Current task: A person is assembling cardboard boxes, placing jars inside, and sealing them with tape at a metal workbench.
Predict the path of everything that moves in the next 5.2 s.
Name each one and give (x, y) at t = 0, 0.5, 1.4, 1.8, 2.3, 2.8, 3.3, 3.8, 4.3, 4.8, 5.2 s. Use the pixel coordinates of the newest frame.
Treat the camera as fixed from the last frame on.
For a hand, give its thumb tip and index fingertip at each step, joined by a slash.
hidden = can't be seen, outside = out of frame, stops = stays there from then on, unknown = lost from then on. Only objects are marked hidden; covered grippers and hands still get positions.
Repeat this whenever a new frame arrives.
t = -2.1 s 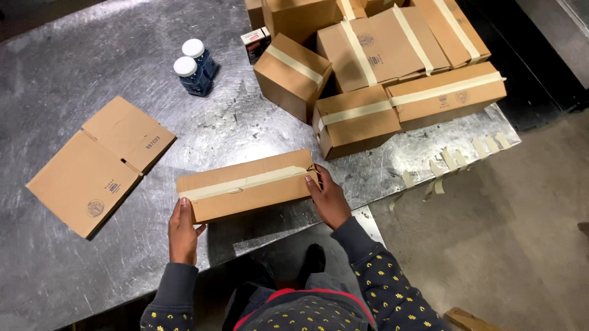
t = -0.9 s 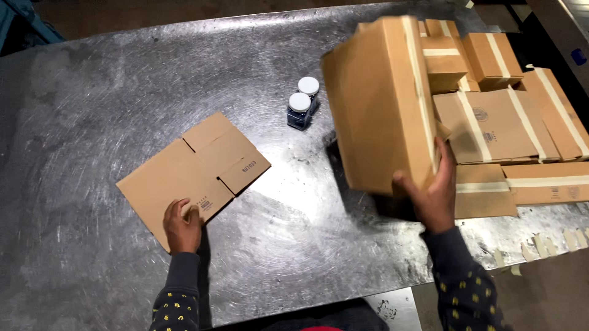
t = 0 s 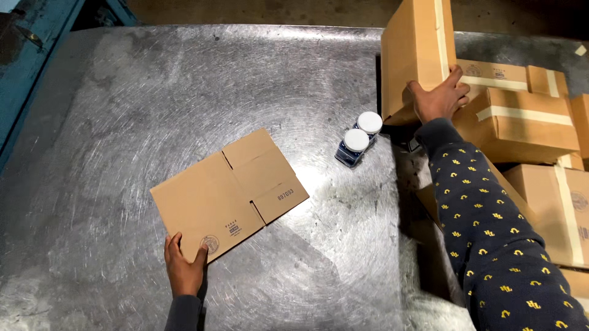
long narrow taped cardboard box: (419, 53) (418, 65) (415, 76) stops
folding cardboard box with printed seal: (229, 195) (230, 194) (229, 198) (235, 200) (272, 261) (346, 299) (343, 313) (339, 309) (330, 306) (319, 295) (311, 299)
left hand: (203, 246)/(181, 234) (205, 249)/(180, 234) (203, 248)/(179, 228) (208, 267)/(188, 226) (199, 246)/(206, 227) (287, 264)/(283, 234) (284, 294)/(293, 266) (280, 306)/(294, 261) (260, 301)/(278, 255) (254, 295)/(267, 246) (271, 307)/(268, 262)
right hand: (412, 82)/(453, 68) (407, 89)/(450, 73) (289, 192)/(298, 179) (294, 224)/(305, 199) (342, 260)/(340, 256) (420, 318)/(421, 308) outside/(403, 328) outside/(408, 322) outside/(400, 313) (388, 319)/(388, 286) (370, 325)/(376, 283)

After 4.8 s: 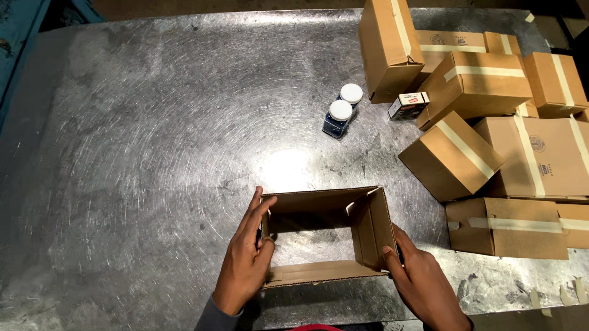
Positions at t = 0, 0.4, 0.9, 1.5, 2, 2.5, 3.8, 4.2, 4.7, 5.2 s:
folding cardboard box with printed seal: (325, 236) (318, 239) (340, 250) (373, 267) (370, 277) (368, 281) (401, 278) (404, 276) (393, 261) (390, 266)
strip of masking tape: hidden hidden hidden (558, 300) (558, 300) (558, 300) (558, 300) (558, 300) (558, 300) (524, 289)
left hand: (267, 242)/(274, 197) (285, 245)/(277, 209) (308, 265)/(300, 222) (342, 330)/(346, 277) outside/(345, 257) (321, 295)/(338, 240) (373, 283)/(344, 229) (378, 282)/(382, 258) (375, 267)/(373, 245) (373, 270)/(369, 248)
right hand: (386, 249)/(384, 226) (372, 255)/(373, 221) (403, 276)/(402, 241) (447, 299)/(446, 262) (434, 308)/(438, 272) outside/(435, 288) (439, 299)/(471, 269) (444, 301)/(451, 270) (537, 314)/(535, 308) (525, 297)/(523, 295)

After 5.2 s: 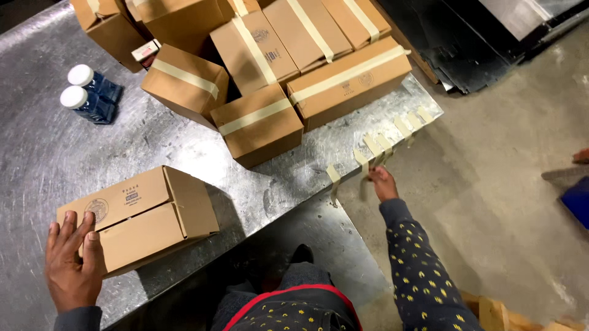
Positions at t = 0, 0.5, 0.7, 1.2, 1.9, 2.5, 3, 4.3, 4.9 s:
folding cardboard box with printed seal: (136, 221) (137, 220) (137, 220) (131, 225) (124, 228) (125, 229) (128, 227) (120, 231) (129, 226)
strip of masking tape: (364, 167) (381, 179) (391, 164) (146, 214) (97, 232) (95, 236) (104, 230) (103, 231) (117, 224)
left hand: (94, 236)/(89, 218) (94, 235)/(90, 217) (94, 235)/(91, 217) (100, 238)/(93, 223) (77, 242)/(83, 244) (66, 243)/(66, 258) (70, 243)/(68, 258) (122, 251)/(106, 222) (74, 246)/(68, 226)
right hand: (370, 172)/(370, 172) (384, 176)/(381, 177) (393, 163)/(389, 163) (187, 205)/(188, 203) (130, 220)/(140, 218) (133, 220)/(147, 217) (135, 222)/(152, 208) (142, 244)/(129, 219) (160, 204)/(191, 186)

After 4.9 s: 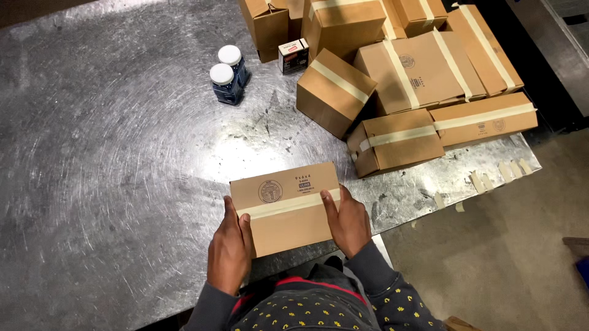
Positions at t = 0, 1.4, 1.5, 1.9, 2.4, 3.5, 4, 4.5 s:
folding cardboard box with printed seal: (287, 208) (303, 203) (300, 203) (295, 198) (295, 201) (293, 202) (300, 207) (297, 211)
pair of blue jars with white lids: (229, 76) (229, 76) (229, 76) (229, 76) (233, 70) (235, 80) (279, 148) (316, 211)
left hand: (244, 216)/(227, 195) (248, 229)/(249, 218) (242, 222)/(243, 212) (204, 150)/(202, 144) (239, 75)/(225, 44) (233, 67)/(229, 49) (270, 125)/(286, 99) (323, 208)/(341, 182)
right hand: (325, 194)/(338, 183) (358, 205)/(354, 198) (369, 201)/(360, 195) (352, 198)/(355, 174) (335, 201)/(344, 165) (322, 211)/(343, 166) (328, 214)/(346, 165) (348, 203)/(347, 166)

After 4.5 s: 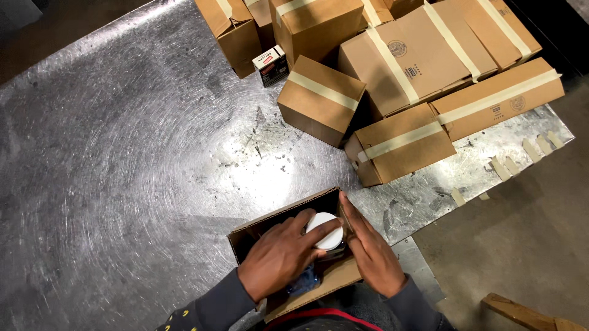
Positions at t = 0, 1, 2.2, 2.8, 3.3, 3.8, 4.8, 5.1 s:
folding cardboard box with printed seal: (294, 255) (294, 254) (300, 261) (293, 256) (291, 254) (293, 238) (299, 251) (302, 248)
pair of blue jars with white lids: (316, 250) (319, 236) stops
small black and white carton: (271, 66) (271, 66) (271, 66) (271, 66) (271, 66) (271, 58) (248, 197) (274, 245)
left hand: (322, 250)/(337, 219) (327, 260)/(304, 219) (258, 264)/(261, 249) (253, 255)/(256, 243) (233, 102)/(236, 96) (268, 73)/(272, 64) (239, 228)/(246, 215) (271, 275)/(277, 269)
right hand: (350, 235)/(342, 195) (337, 235)/(337, 197) (346, 241)/(342, 205) (334, 240)/(321, 213) (333, 240)/(327, 209) (345, 227)/(338, 201) stops

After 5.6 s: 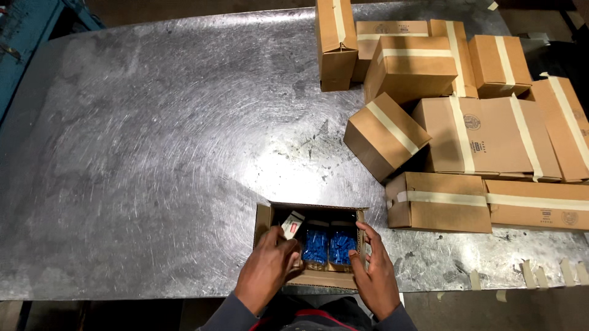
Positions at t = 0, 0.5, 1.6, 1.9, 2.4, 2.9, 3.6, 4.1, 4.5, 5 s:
folding cardboard box with printed seal: (310, 245) (315, 251) (316, 233) (320, 234) (304, 230) (293, 227) (292, 225) (313, 235) (307, 236) (307, 238)
strip of masking tape: (541, 277) (541, 277) (541, 277) (541, 277) (541, 277) (541, 291) outside (415, 253) (301, 236) (286, 236)
left hand: (292, 252)/(296, 242) (301, 289)/(295, 243) (291, 242)/(296, 226) (292, 235)/(300, 224) (276, 223)/(287, 218) (271, 214)/(275, 213) (266, 217)/(269, 213) (285, 234)/(291, 224) (280, 235)/(286, 223) (274, 229)/(271, 230)
right hand: (354, 250)/(358, 223) (351, 263)/(355, 232) (347, 254)/(342, 245) (385, 273)/(384, 258) (508, 309)/(511, 303) (520, 295)/(520, 293) outside (384, 246)/(387, 248) (300, 237)/(306, 239) (301, 236)/(308, 235)

